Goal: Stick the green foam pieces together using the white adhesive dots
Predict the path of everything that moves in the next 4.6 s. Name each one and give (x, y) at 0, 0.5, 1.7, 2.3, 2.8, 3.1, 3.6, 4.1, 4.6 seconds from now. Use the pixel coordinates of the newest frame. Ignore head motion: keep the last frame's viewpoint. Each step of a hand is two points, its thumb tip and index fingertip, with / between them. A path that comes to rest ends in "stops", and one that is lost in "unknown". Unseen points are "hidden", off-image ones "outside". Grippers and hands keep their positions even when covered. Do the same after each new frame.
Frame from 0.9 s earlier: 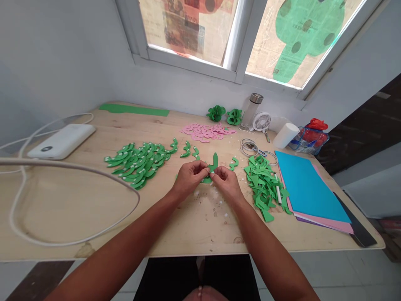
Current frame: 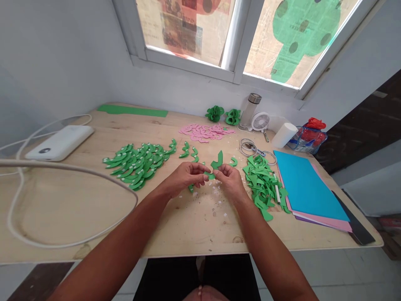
right hand: (213, 170)/(217, 174) (215, 171)/(216, 172) (220, 168)/(219, 169) (219, 170)/(217, 169) (217, 170)/(215, 169) (218, 171)/(215, 168) (218, 172)/(216, 170) (222, 167)/(213, 167) (213, 170)/(214, 171)

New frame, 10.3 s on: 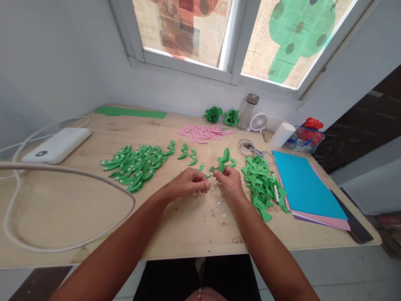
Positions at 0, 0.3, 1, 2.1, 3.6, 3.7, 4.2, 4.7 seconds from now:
layered green foam cutout: (221, 162) (221, 162) (216, 164) (214, 164) (207, 167) (206, 167) (206, 167) (240, 155)
left hand: (210, 187)/(206, 192) (211, 188)/(211, 191) (210, 181)/(213, 171) (207, 178)/(210, 175) (205, 170)/(203, 173) (205, 171)/(202, 174) (206, 170)/(202, 172) (205, 173)/(206, 176)
right hand: (213, 171)/(216, 175) (212, 171)/(214, 174) (210, 175)/(210, 173) (210, 172)/(210, 175) (202, 179)/(206, 185) (203, 180)/(205, 186) (203, 180)/(205, 185) (234, 159)/(233, 163)

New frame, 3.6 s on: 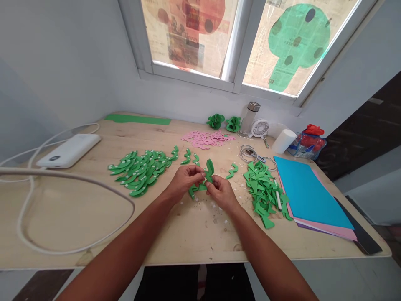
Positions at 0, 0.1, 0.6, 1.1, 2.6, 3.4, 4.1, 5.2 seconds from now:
layered green foam cutout: (209, 172) (209, 173) (209, 172) (242, 161) (227, 166) (231, 164) (221, 166) (214, 170)
curved green foam piece with white dots: hidden hidden hidden hidden (207, 179) (219, 168) (207, 169) (213, 172)
left hand: (208, 176)/(205, 178) (208, 176)/(204, 179) (208, 176)/(205, 178) (208, 178)/(208, 181) (206, 177)/(206, 179) (221, 174)/(217, 177) (206, 168)/(202, 170) (211, 169)/(208, 174)
right hand: (205, 185)/(208, 190) (206, 186)/(207, 191) (206, 186)/(207, 190) (235, 165)/(235, 169) (226, 174)/(222, 178) (226, 168)/(223, 170) (216, 172)/(216, 179) (208, 177)/(211, 183)

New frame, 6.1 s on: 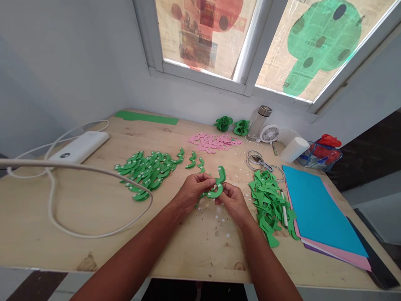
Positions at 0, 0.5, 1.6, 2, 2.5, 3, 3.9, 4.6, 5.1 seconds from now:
layered green foam cutout: (219, 182) (219, 183) (219, 183) (219, 183) (219, 183) (217, 182) (213, 178) stops
curved green foam piece with white dots: (218, 184) (218, 185) (218, 185) (218, 184) (218, 184) (217, 184) (212, 180) stops
left hand: (218, 181)/(214, 186) (217, 181)/(214, 185) (217, 182)/(214, 185) (216, 182)/(212, 186) (217, 182)/(212, 183) (216, 182)/(214, 177) (213, 177)/(209, 174) stops
right hand: (214, 191)/(215, 195) (214, 191)/(213, 194) (215, 192)/(214, 196) (214, 193)/(214, 197) (215, 192)/(215, 195) (214, 192)/(215, 196) (216, 191)/(219, 186) (212, 190)/(215, 200) (211, 191)/(216, 200)

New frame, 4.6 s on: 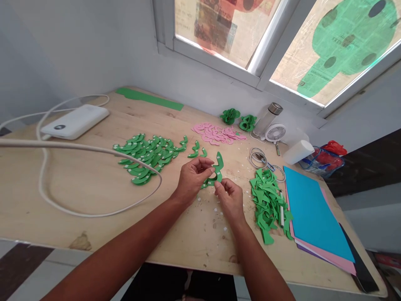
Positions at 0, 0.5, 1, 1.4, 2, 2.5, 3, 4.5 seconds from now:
left hand: (217, 168)/(213, 166) (217, 170)/(213, 165) (218, 172)/(214, 165) (218, 172)/(213, 165) (219, 172)/(219, 166) (221, 174)/(219, 170) (223, 175)/(220, 172) (220, 170)/(221, 169)

